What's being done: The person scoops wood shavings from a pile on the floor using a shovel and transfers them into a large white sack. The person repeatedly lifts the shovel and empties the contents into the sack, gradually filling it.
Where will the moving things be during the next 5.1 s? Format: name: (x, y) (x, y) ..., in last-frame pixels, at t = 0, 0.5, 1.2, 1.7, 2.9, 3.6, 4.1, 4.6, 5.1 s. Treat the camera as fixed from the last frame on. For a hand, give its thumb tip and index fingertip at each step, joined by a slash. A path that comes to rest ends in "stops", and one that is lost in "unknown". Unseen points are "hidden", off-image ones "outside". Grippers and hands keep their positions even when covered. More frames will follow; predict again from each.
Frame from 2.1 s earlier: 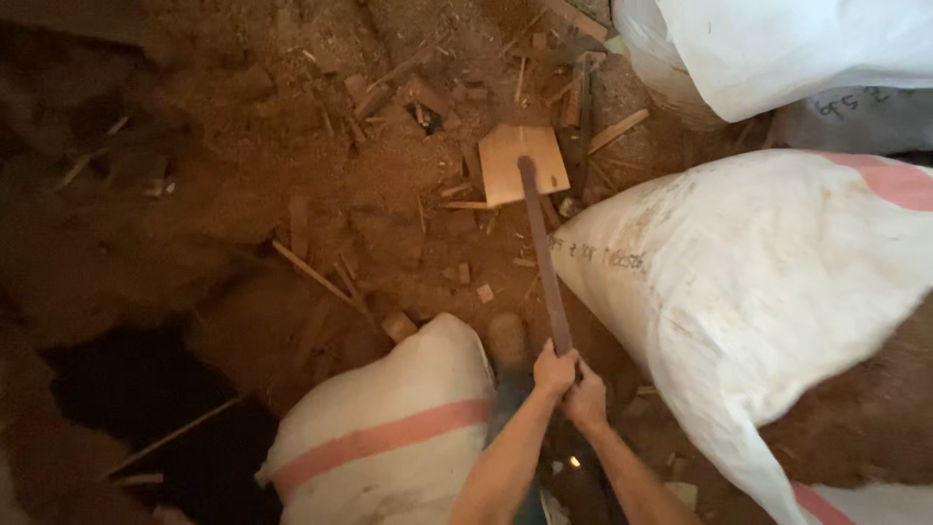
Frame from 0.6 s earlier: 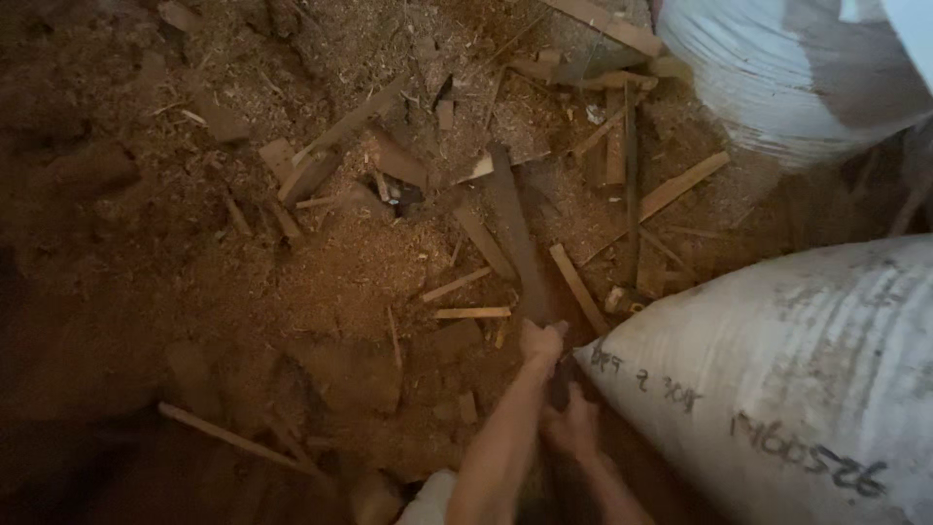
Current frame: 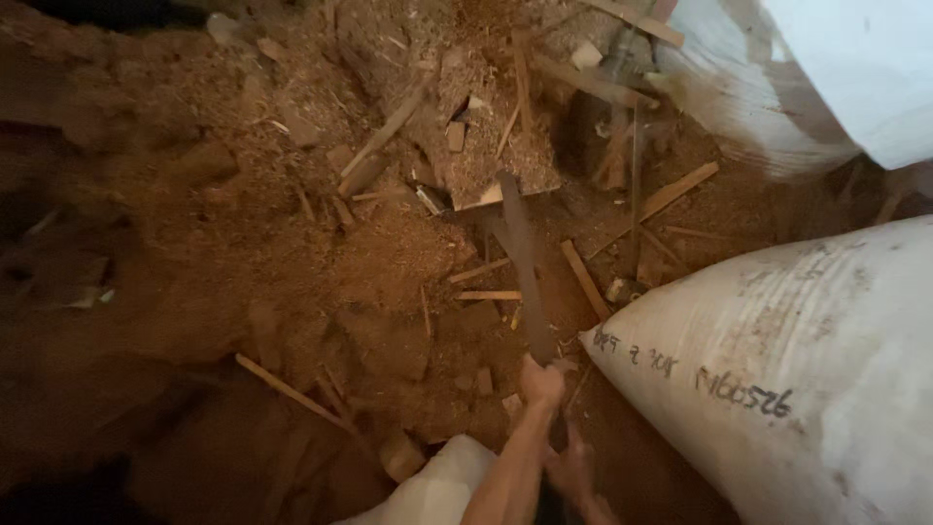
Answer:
wooden shovel: (515, 211) (458, 188) hidden hidden outside hidden hidden hidden outside
open white sack with red stripe: (795, 372) (795, 372) (795, 372) (795, 372) (795, 372) outside outside hidden (747, 303)
left hand: (559, 358)/(542, 348) (606, 411)/(569, 402) unknown
right hand: (539, 440)/(568, 406) outside/(618, 482) outside unknown

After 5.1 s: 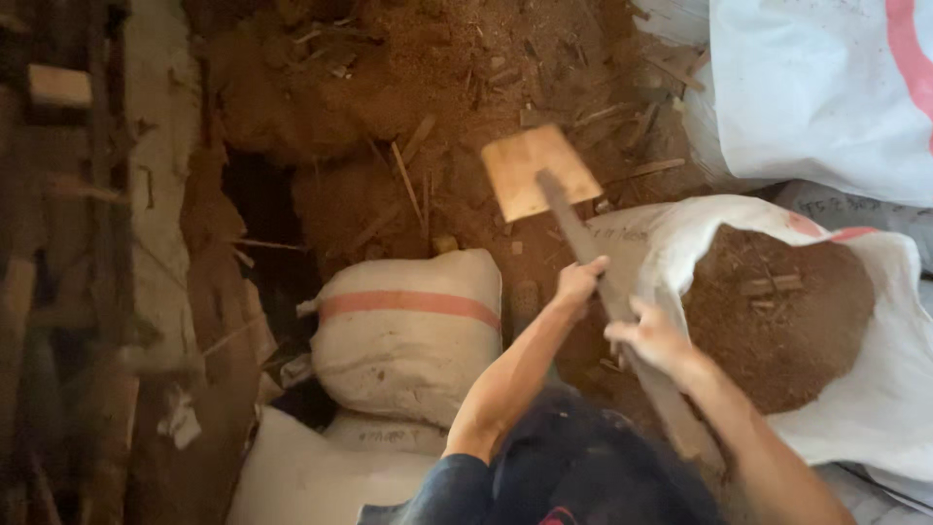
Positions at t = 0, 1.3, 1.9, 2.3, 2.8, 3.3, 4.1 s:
wooden shovel: (564, 216) (524, 204) (523, 188) (523, 190) (525, 186) (543, 183) (548, 127)
gray rectangular wood block: hidden (535, 121) (535, 121) (535, 121) (538, 132) (540, 123) (557, 20)
left hand: (606, 258)/(604, 263) (548, 296)/(533, 298) (535, 259)/(526, 267) (534, 233)/(522, 240) (537, 238)/(529, 237) (551, 247)/(543, 244) (562, 170)/(560, 179)
right hand: (609, 329)/(614, 312) (543, 329)/(553, 336) (528, 303)/(533, 306) (523, 277)/(532, 276) (523, 279)/(533, 273) (531, 292)/(545, 290) (563, 285)/(571, 277)

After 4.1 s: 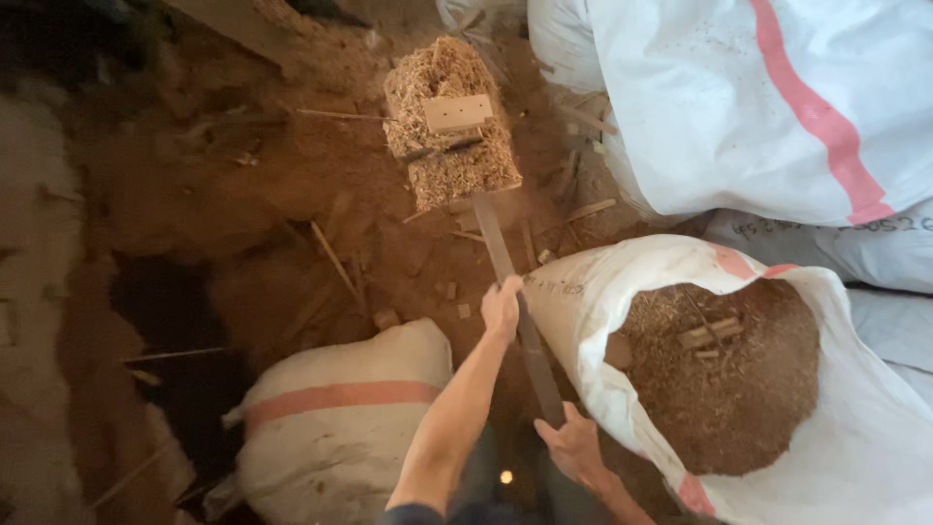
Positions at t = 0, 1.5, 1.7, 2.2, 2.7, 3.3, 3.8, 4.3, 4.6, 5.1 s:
wooden shovel: (490, 229) (734, 326) (788, 373) (875, 496) outside (824, 426) (851, 460) (889, 413) (895, 422) outside
open white sack with red stripe: (722, 379) (722, 379) (722, 379) (722, 379) (776, 384) (757, 364) (780, 386) (774, 392) (760, 388) (760, 395)
gray rectangular wood block: (442, 146) (688, 234) (753, 285) (887, 461) (830, 496) (728, 349) (753, 368) (721, 337) (689, 317) (689, 317)
left hand: (516, 280)/(516, 288) (764, 340)/(716, 332) (798, 407)/(752, 377) (659, 365)/(654, 353) (633, 317)/(621, 258) (627, 327)/(645, 286) (639, 318)/(654, 275) (651, 329)/(644, 282) (661, 332)/(651, 283) (671, 338)/(683, 308)
right hand: (543, 428)/(551, 413) (766, 457)/(771, 439) (826, 504)/(825, 482) outside outside (886, 511)/(878, 488) (881, 518)/(893, 512) outside outside outside

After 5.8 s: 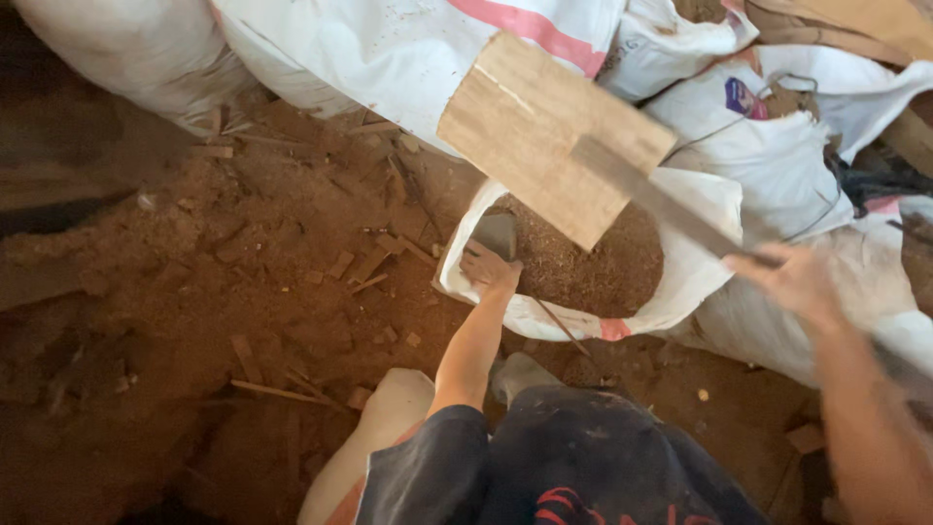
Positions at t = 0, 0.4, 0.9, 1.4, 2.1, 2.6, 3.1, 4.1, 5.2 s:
wooden shovel: (630, 181) (493, 187) (278, 348) (378, 455) outside outside outside (392, 311) (443, 263)
gray rectangular wood block: (494, 238) (471, 268) (285, 468) outside outside outside hidden hidden hidden
left hand: (521, 261)/(462, 238) (460, 267)/(483, 258) (260, 500)/(297, 433) outside outside outside outside (478, 358)/(480, 352) (513, 326)/(509, 334)
right hand: (732, 268)/(748, 263) (593, 285)/(584, 274) (325, 367)/(335, 357) (310, 492)/(317, 507) (211, 519)/(242, 522) outside outside (490, 367)/(479, 348) (523, 345)/(530, 328)

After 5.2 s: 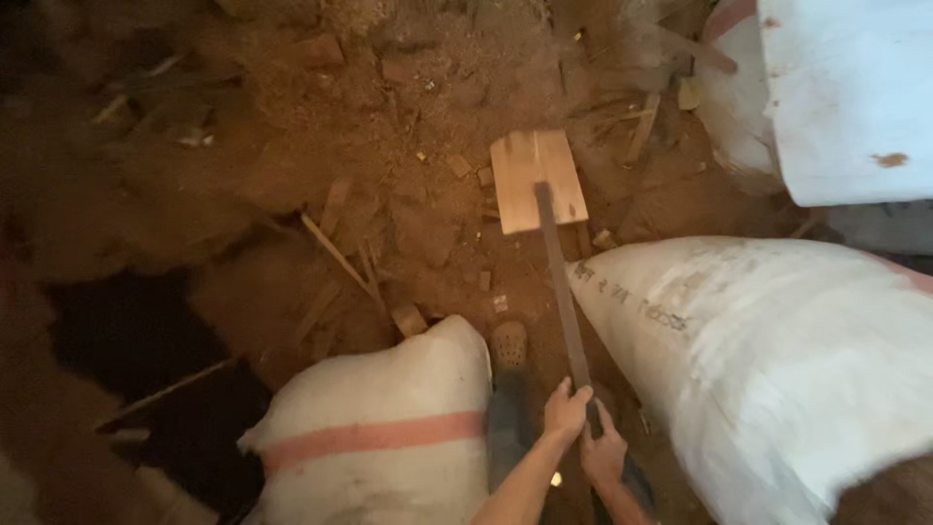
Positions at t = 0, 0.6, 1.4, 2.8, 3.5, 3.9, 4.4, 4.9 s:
wooden shovel: (548, 225) (526, 247) (509, 215) (503, 158) (496, 134) (515, 133) (621, 161) (856, 326)
small pale wood chunk: hidden hidden hidden (454, 79) (425, 26) (424, 23) outside (818, 97)
left hand: (586, 388)/(564, 378) (563, 351)/(541, 347) (547, 323)/(529, 324) (538, 239)/(528, 240) (556, 255)/(536, 259) (610, 301)/(583, 299) (491, 199)/(417, 152) (787, 152)/outside
right hand: (579, 417)/(598, 397) (552, 444)/(564, 420) (544, 386)/(553, 379) (536, 329)/(548, 324) (591, 281)/(584, 261) (503, 156)/(527, 152) (617, 203)/(647, 185) (844, 385)/(848, 363)

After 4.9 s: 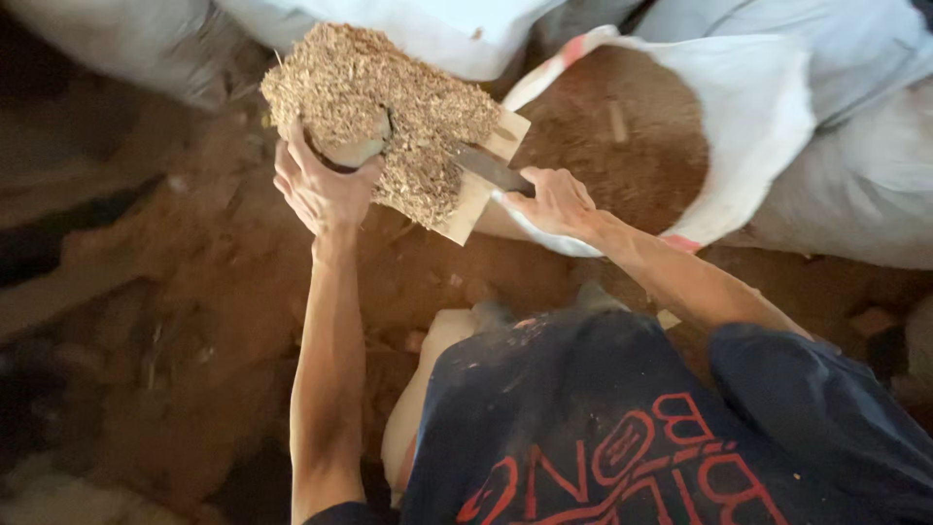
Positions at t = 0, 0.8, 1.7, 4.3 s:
wooden shovel: (496, 171) (750, 100) (804, 52) hidden
open white sack with red stripe: (641, 146) (641, 146) (601, 105) hidden
small pale wood chunk: (350, 146) (440, 91) (549, 165) outside
left hand: (372, 161)/(288, 118) (446, 101)/(391, 106) (552, 160)/(502, 126) outside
right hand: (508, 199)/(525, 181) (754, 129)/(778, 99) (848, 69)/(843, 44) unknown

